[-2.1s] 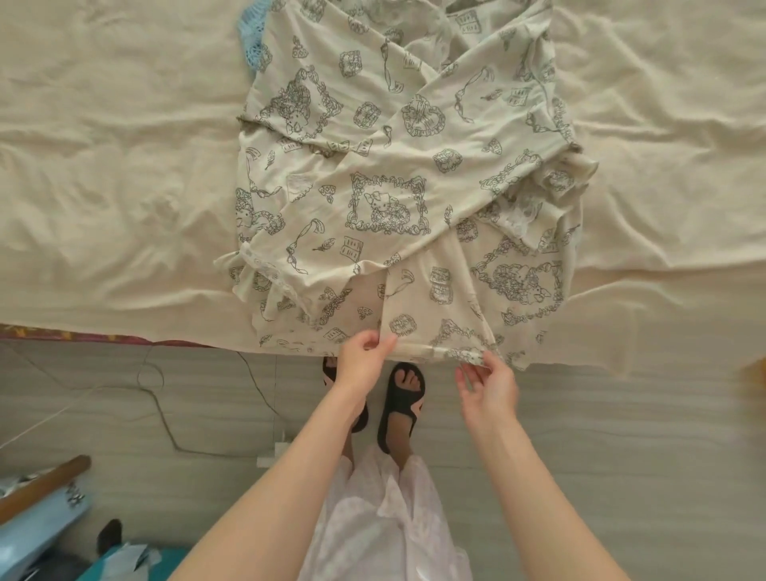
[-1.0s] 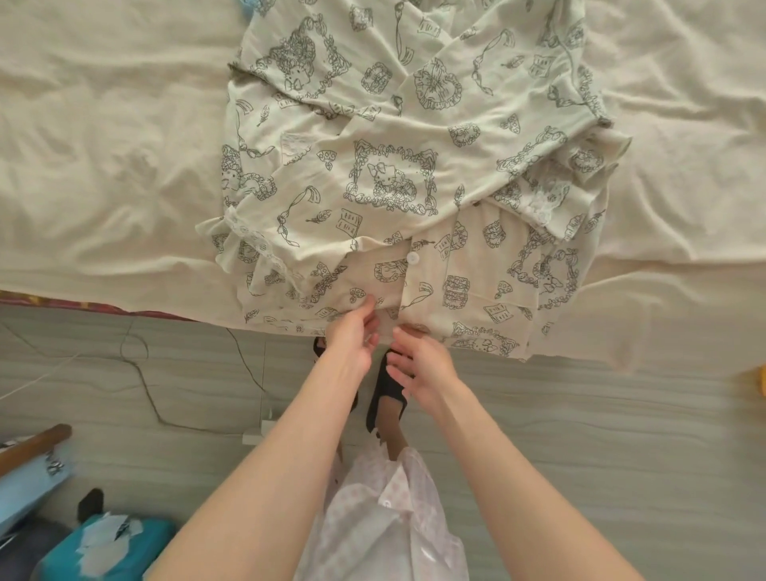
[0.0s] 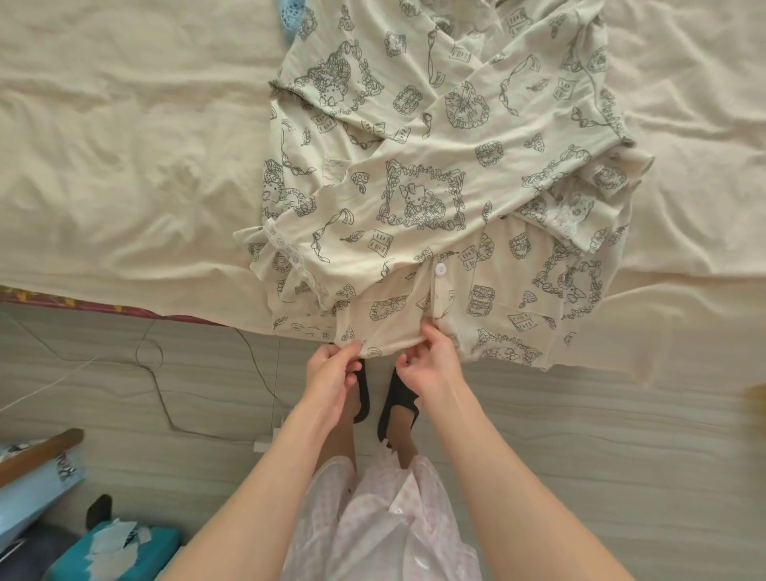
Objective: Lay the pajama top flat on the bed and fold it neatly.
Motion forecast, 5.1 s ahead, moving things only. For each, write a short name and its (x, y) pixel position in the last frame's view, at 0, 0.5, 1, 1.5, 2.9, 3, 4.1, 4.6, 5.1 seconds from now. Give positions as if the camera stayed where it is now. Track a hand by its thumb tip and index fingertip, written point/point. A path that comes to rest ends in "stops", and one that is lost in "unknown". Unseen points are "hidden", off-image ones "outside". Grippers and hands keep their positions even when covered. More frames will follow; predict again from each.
cream patterned pajama top: (443, 174) (446, 179) (452, 179) (449, 169) (413, 165) (416, 169) (436, 184) (438, 182) (441, 179)
left hand: (358, 345)/(347, 351) (354, 344)/(343, 337) (311, 308)/(322, 320) (241, 333)/(252, 322) (170, 328)/(166, 340) (179, 335)/(177, 344) (439, 351)/(436, 357) (371, 338)/(377, 339) (399, 374)/(399, 379)
right hand: (413, 319)/(416, 316) (436, 353)/(435, 351) (385, 331)/(374, 344) (393, 319)/(382, 329) (410, 371)/(405, 365) (408, 378)/(403, 374) (537, 377)/(516, 379) (510, 348)/(469, 352) (581, 373)/(557, 358)

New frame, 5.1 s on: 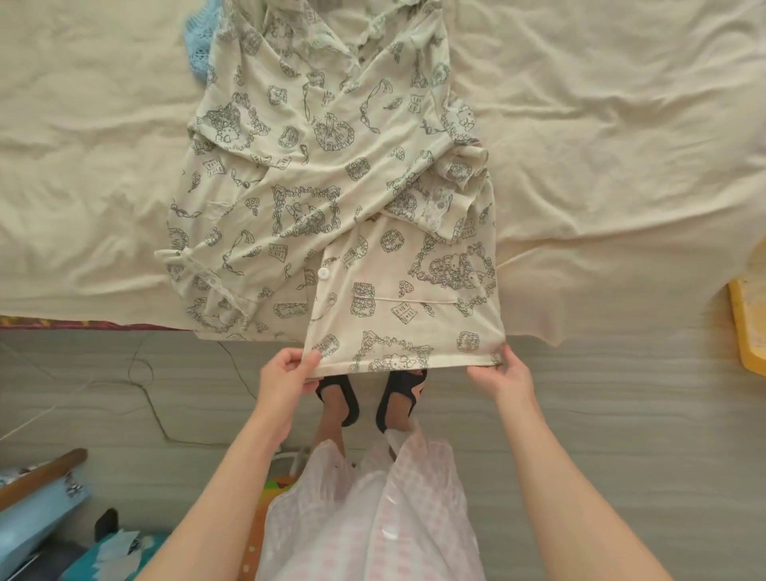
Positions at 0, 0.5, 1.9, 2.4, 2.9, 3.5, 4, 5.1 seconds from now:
left hand: (317, 351)/(317, 356) (348, 356)/(348, 360) (356, 279)/(340, 279) (326, 287)/(333, 276) (320, 287)/(334, 278) (338, 275)/(333, 271) (335, 274)/(333, 270) (319, 261)/(324, 262)

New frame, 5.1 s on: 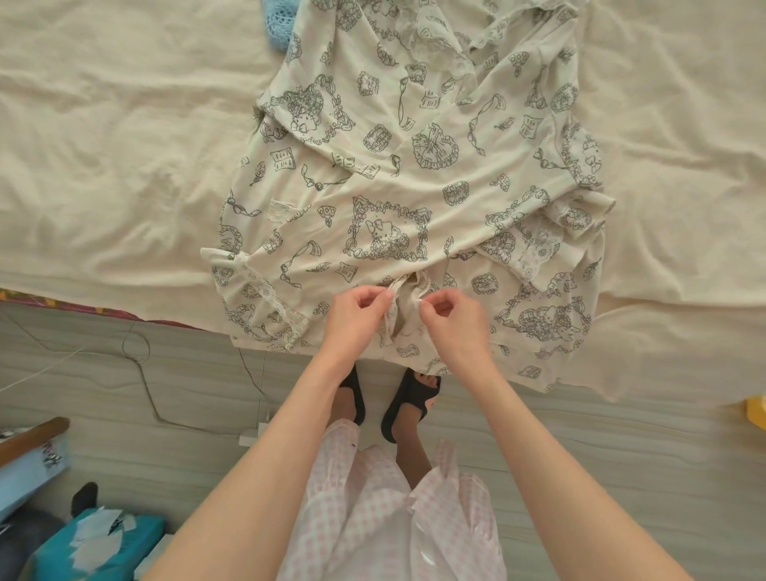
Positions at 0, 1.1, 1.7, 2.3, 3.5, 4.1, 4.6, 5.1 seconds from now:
left hand: (391, 288)/(398, 291) (396, 307)/(405, 296) (395, 301)/(402, 299) (400, 302)/(402, 302) (315, 368)/(277, 364) (266, 342)/(263, 335) (211, 374)/(211, 354) (206, 372)/(206, 365)
right hand: (423, 301)/(421, 307) (406, 300)/(405, 305) (406, 298)/(403, 300) (409, 298)/(405, 303) (475, 373)/(476, 381) (522, 365)/(516, 362) (570, 436)/(558, 430) (600, 429)/(582, 414)

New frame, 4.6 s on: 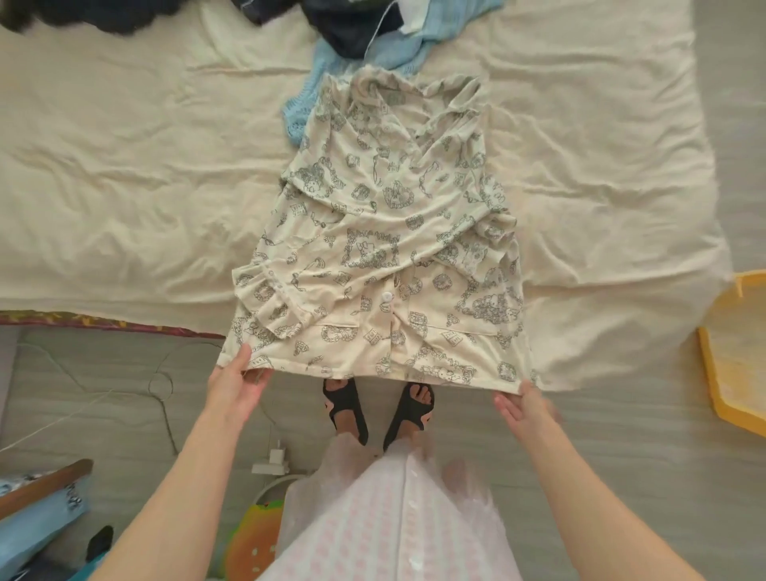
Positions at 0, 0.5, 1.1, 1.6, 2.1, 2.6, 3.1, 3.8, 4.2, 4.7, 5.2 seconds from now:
cream patterned pajama top: (389, 234) (392, 230) (406, 154) (402, 150) (406, 145) (413, 186) (414, 178) (488, 175) (491, 180) (486, 180) (494, 190)
left hand: (254, 348)/(252, 339) (252, 343)/(253, 337) (234, 67)/(238, 69) (289, 165)/(271, 177) (284, 173)/(281, 164) (292, 220)/(301, 226) (294, 186)/(292, 184) (459, 249)/(471, 203) (442, 257)/(465, 228) (422, 252)/(459, 218) (437, 243)/(446, 222)
right hand: (516, 384)/(510, 387) (532, 372)/(523, 368) (606, 114)/(604, 108) (489, 165)/(475, 185) (537, 185)/(539, 180) (541, 238)/(549, 246) (411, 234)/(415, 219) (545, 199)/(543, 195) (562, 237)/(562, 241) (534, 259)/(526, 218) (555, 243)/(547, 224)

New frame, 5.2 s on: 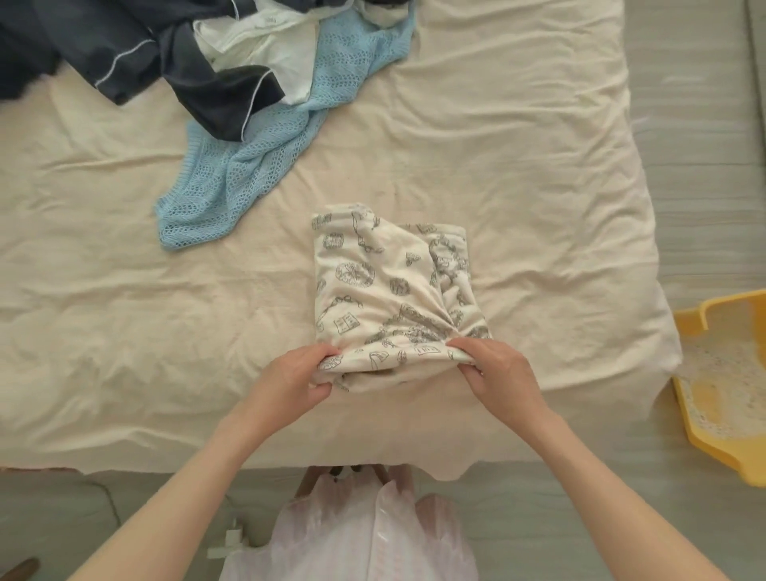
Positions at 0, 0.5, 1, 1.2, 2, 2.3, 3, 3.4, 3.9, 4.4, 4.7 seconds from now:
cream patterned pajama top: (397, 297) (384, 242) (390, 249) (393, 250) (394, 255) (394, 285) outside outside outside outside outside
left hand: (325, 383)/(336, 353) (335, 229)/(328, 190) (331, 252)/(334, 234) (328, 234)/(314, 243) (331, 255)/(322, 241) (317, 281)/(309, 264) outside outside outside outside outside
right hand: (463, 369)/(451, 348) (417, 234)/(420, 203) (438, 248)/(443, 234) (473, 234)/(470, 244) (448, 259)/(444, 250) (464, 289)/(456, 269) outside outside outside outside outside

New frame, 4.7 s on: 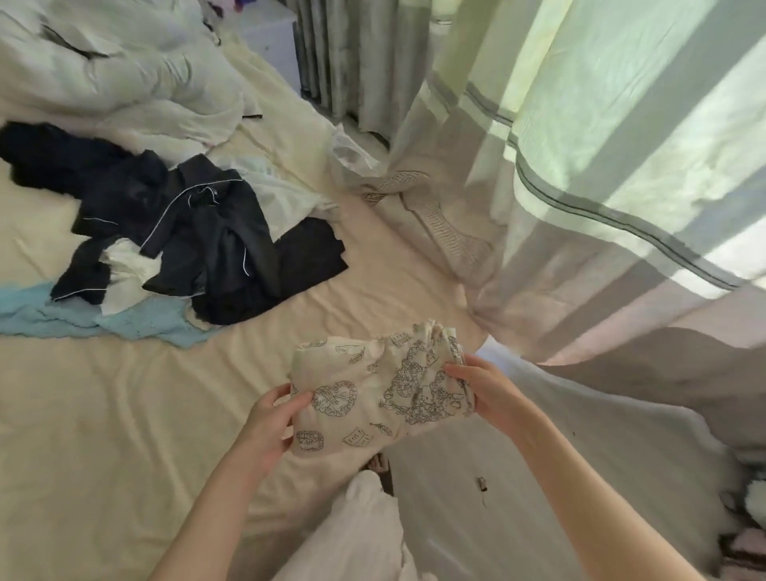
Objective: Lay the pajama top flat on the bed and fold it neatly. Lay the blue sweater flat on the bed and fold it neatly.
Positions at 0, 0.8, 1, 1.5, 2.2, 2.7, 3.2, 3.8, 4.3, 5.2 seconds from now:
cream patterned pajama top: (381, 388) (358, 336) (340, 350) (342, 352) (337, 360) stops
left hand: (312, 391)/(303, 381) (321, 355)/(308, 355) (301, 374)/(288, 376) (344, 372)/(323, 350) (288, 369)/(250, 357) outside outside unknown
right hand: (444, 370)/(436, 362) (394, 305)/(387, 303) (372, 318)/(366, 315) (369, 352)/(348, 338) (319, 297)/(294, 273) outside outside outside outside outside

